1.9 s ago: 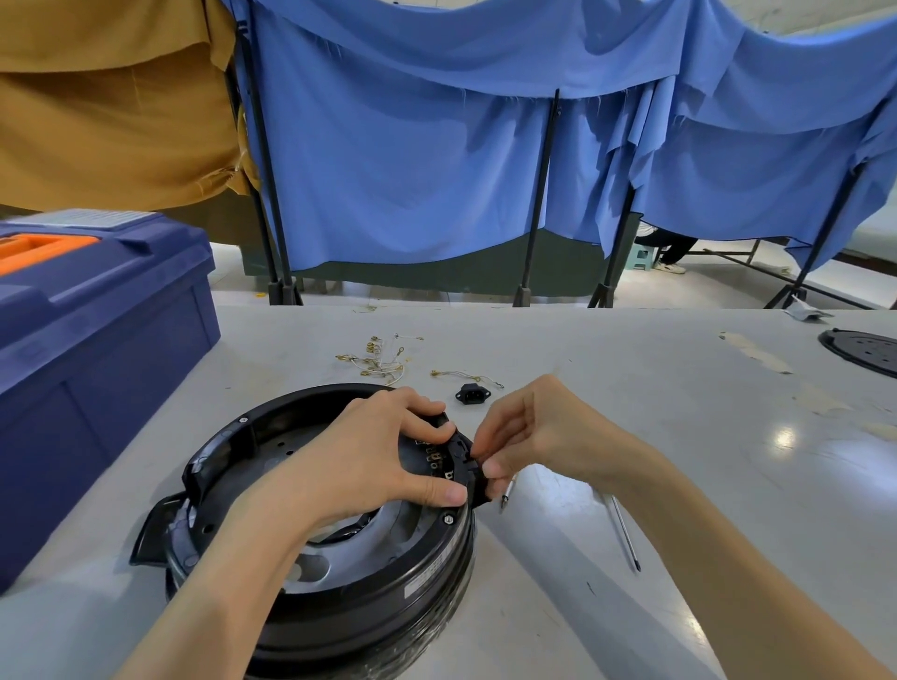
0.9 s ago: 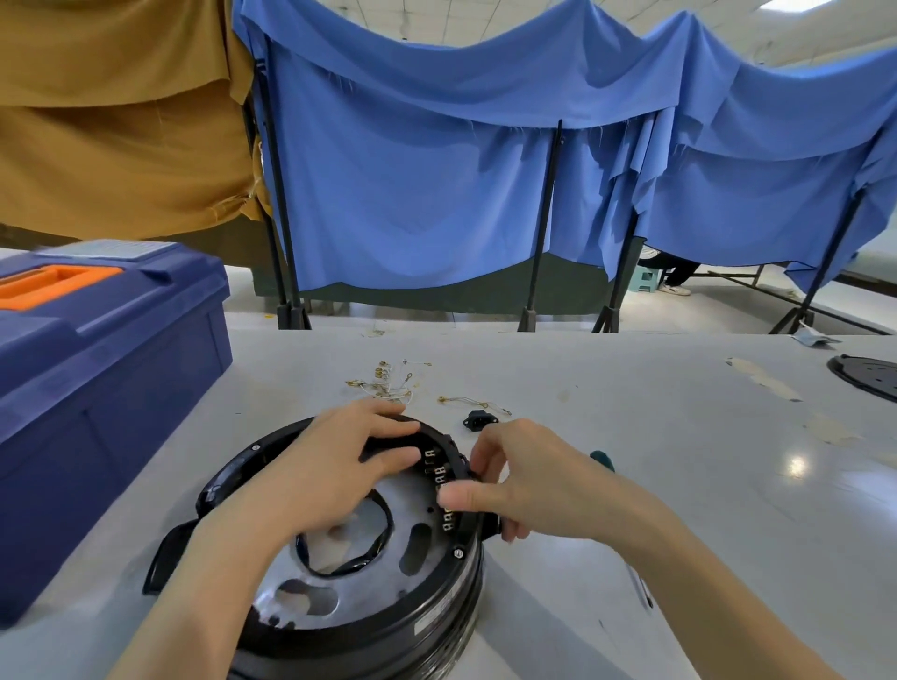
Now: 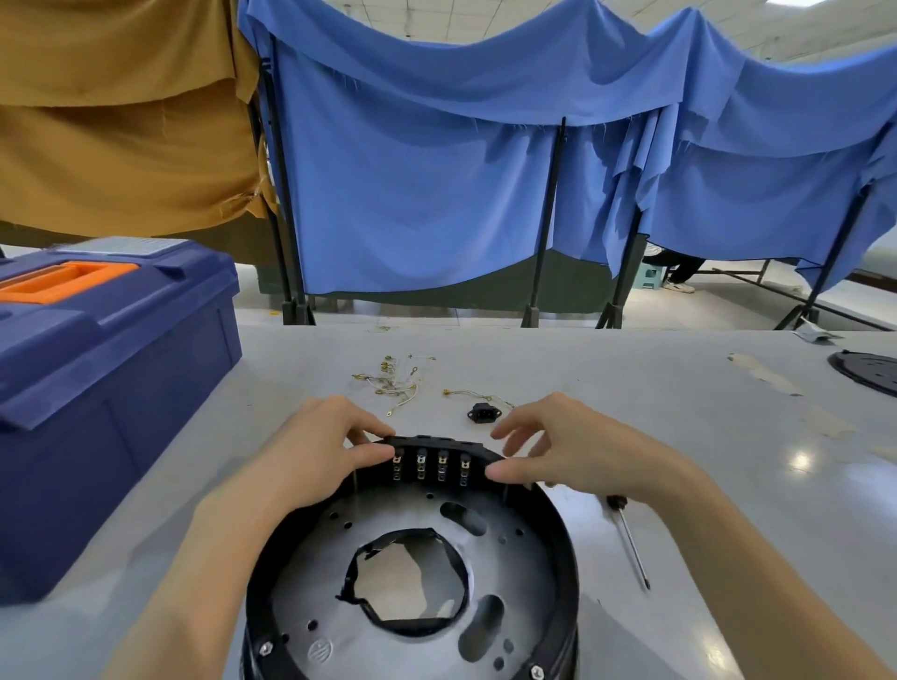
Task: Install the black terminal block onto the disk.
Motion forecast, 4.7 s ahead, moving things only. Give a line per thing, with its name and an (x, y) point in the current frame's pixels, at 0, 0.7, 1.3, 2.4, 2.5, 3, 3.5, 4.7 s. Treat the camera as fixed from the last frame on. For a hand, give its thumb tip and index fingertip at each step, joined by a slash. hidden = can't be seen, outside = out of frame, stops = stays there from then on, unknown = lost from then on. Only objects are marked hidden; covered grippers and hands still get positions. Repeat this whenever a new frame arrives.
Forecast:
round black cooker base disk: (409, 572) (373, 545) (388, 526) (397, 525) (397, 524) (394, 534) (391, 548) (381, 546)
small black terminal block: (484, 412) (484, 412) (477, 417) (510, 410) (510, 409) (528, 456) (515, 469) (509, 456)
left hand: (392, 445)/(397, 427) (315, 432)/(329, 399) (310, 421)/(319, 398) (336, 433)/(347, 400) (319, 445)/(324, 416) (354, 452)/(347, 406) (311, 438)/(309, 425) (502, 444)/(494, 488)
right hand: (481, 467)/(486, 440) (544, 481)/(542, 477) (463, 422)/(463, 424) (517, 405)/(493, 390) (521, 408)/(494, 393) (534, 472)/(519, 445) (530, 496)/(512, 452) (509, 481)/(499, 443)

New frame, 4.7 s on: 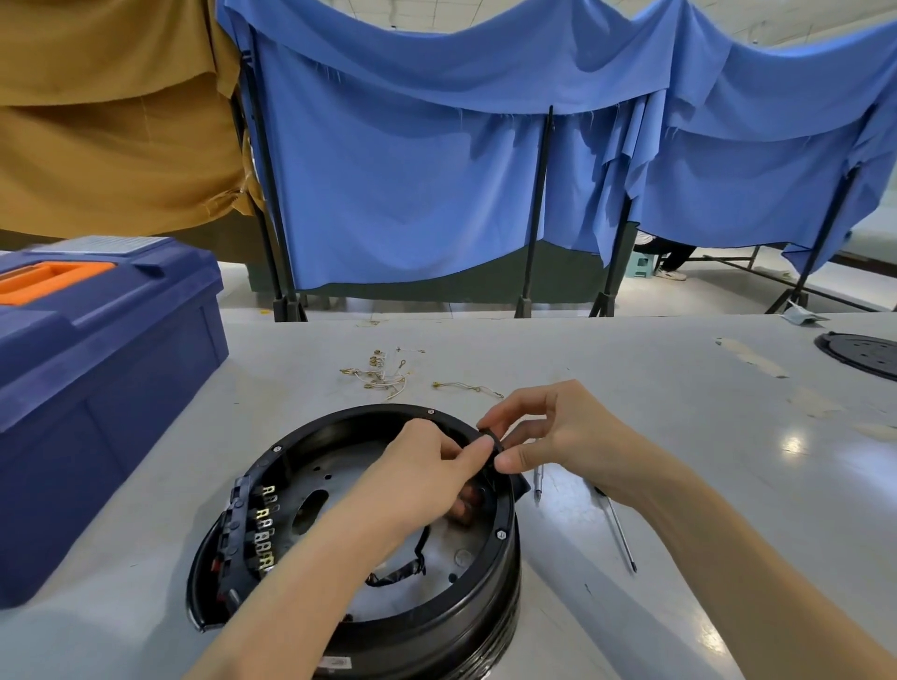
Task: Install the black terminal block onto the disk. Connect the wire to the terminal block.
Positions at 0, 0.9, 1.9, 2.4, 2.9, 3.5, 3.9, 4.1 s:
round black cooker base disk: (367, 538) (363, 540) (360, 543) (375, 524) (396, 524) (454, 514) (443, 504) (443, 501)
small black terminal block: (491, 444) (492, 456) (490, 463) (542, 448) stops
left hand: (487, 433)/(481, 477) (491, 441)/(484, 467) (491, 448)/(473, 478) (400, 392)/(387, 407) (359, 413)/(372, 403) (411, 396)/(417, 385) (405, 398)/(412, 383) (391, 400)/(407, 388)
right hand: (495, 469)/(484, 432) (493, 441)/(479, 437) (483, 438)/(465, 428) (538, 401)/(519, 396) (533, 445)/(530, 446) (561, 441)/(561, 431) (561, 412)/(554, 417) (523, 391)/(517, 393)

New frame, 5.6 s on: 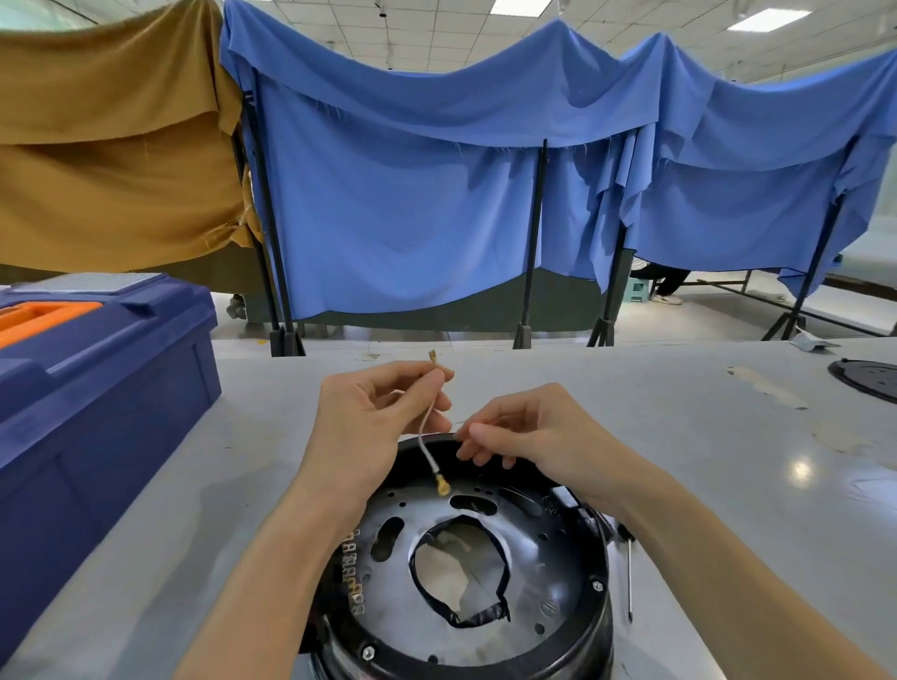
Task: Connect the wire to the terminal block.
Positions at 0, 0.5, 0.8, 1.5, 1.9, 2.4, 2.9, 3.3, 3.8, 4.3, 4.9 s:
short white wire with brass terminals: (422, 432) (431, 476) (474, 426) (524, 506) (537, 501) (540, 500) (513, 494) (490, 490) stops
short white wire with brass terminals: (460, 422) (460, 422) (460, 422) (460, 422) (460, 422) (460, 422) (460, 422) (460, 422) (472, 421) (456, 397) (489, 398)
left hand: (441, 377)/(450, 376) (476, 426)/(492, 442) (475, 431)/(475, 433) (529, 495)/(527, 497) (538, 486)/(538, 490) (542, 486)/(542, 496) (547, 502)/(546, 509) (437, 407)/(444, 412) (467, 438)/(468, 432) (448, 406)/(457, 402) (490, 420)/(471, 404)
right hand: (471, 428)/(461, 437) (481, 394)/(480, 404) (474, 412)/(476, 422) (500, 426)/(476, 442) (501, 425)/(479, 442) (501, 428)/(480, 441) (501, 429)/(479, 443) (495, 422)/(478, 450) (501, 429)/(482, 448) (506, 435)/(488, 457) (487, 437)/(480, 443)

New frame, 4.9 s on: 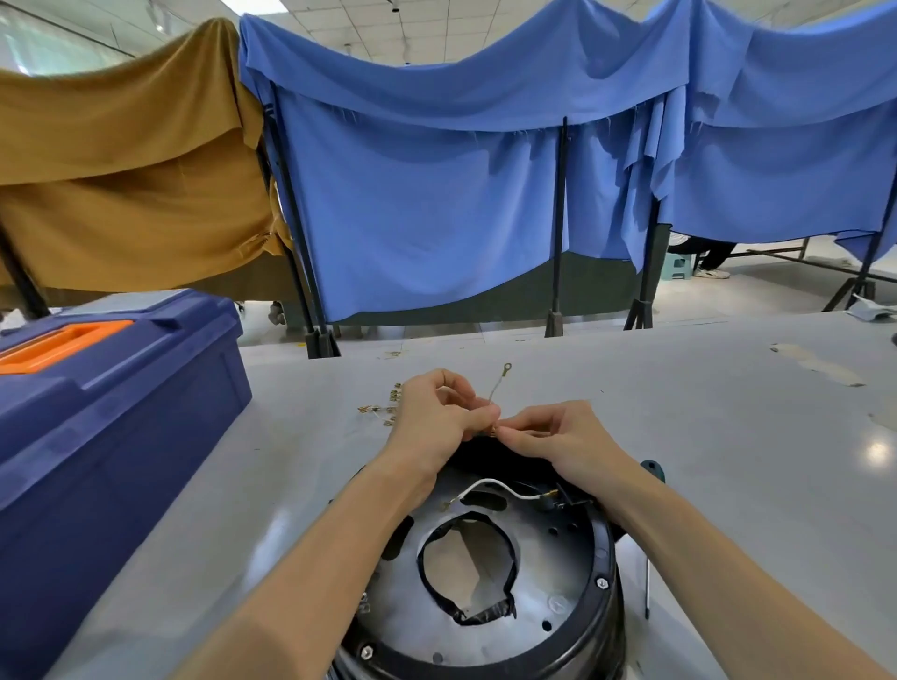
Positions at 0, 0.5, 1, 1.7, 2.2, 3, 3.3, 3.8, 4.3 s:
short white wire with brass terminals: (495, 391) (490, 396) (512, 430) (549, 488) (541, 502) (548, 503) stops
left hand: (497, 413)/(476, 398) (501, 410)/(482, 403) (488, 408)/(519, 373) (537, 477)/(537, 489) (529, 497)/(531, 505) (543, 495)/(543, 496) stops
right hand: (494, 431)/(488, 437) (489, 432)/(485, 436) (494, 426)/(489, 438) (501, 449)/(494, 440) (497, 439)/(491, 436) stops

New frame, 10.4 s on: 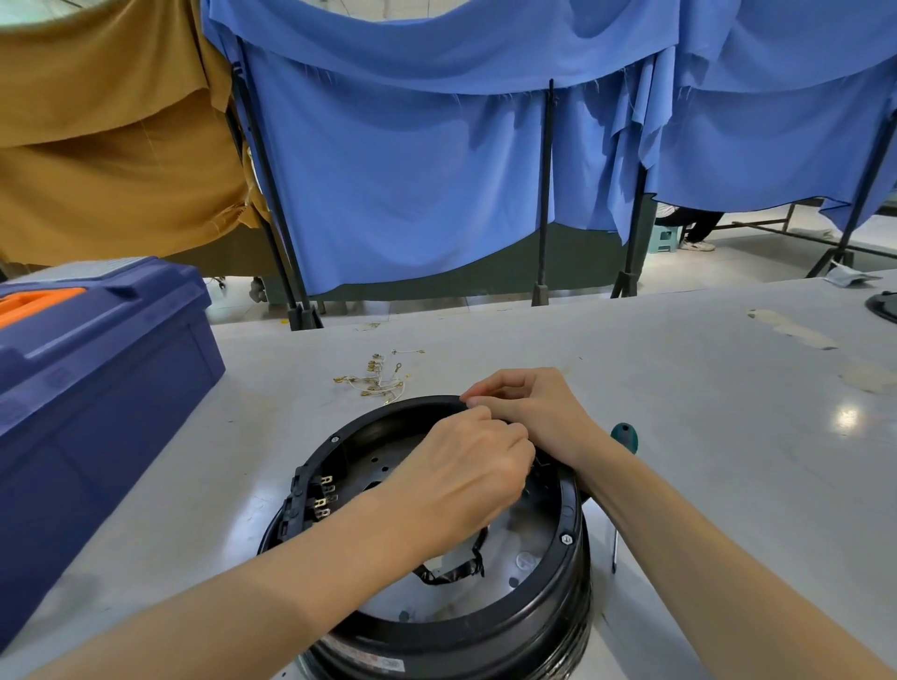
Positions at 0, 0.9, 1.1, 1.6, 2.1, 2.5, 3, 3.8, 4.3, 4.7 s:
round black cooker base disk: (432, 533) (461, 511) stops
branched white wire harness with brass terminals: (383, 374) (383, 374) (382, 364) (391, 352) (380, 354) (387, 339) (438, 304) (441, 299) (420, 311) (421, 325)
left hand: (496, 480)/(499, 482) (366, 401)/(377, 395) (395, 376)/(409, 364) (391, 355)/(402, 360) (383, 340)/(383, 334) (377, 325)/(379, 314) (416, 318)/(421, 303) (433, 279)/(433, 273) (418, 328)/(432, 310) (419, 344)/(430, 326)
right hand: (471, 405)/(467, 401) (498, 416)/(477, 398) (498, 415)/(478, 396) (496, 415)/(478, 396) (496, 414)/(478, 397) (496, 416)/(478, 397) (496, 350)/(501, 316) (529, 309)/(519, 315) (494, 290)/(490, 345) (514, 315)/(501, 339)

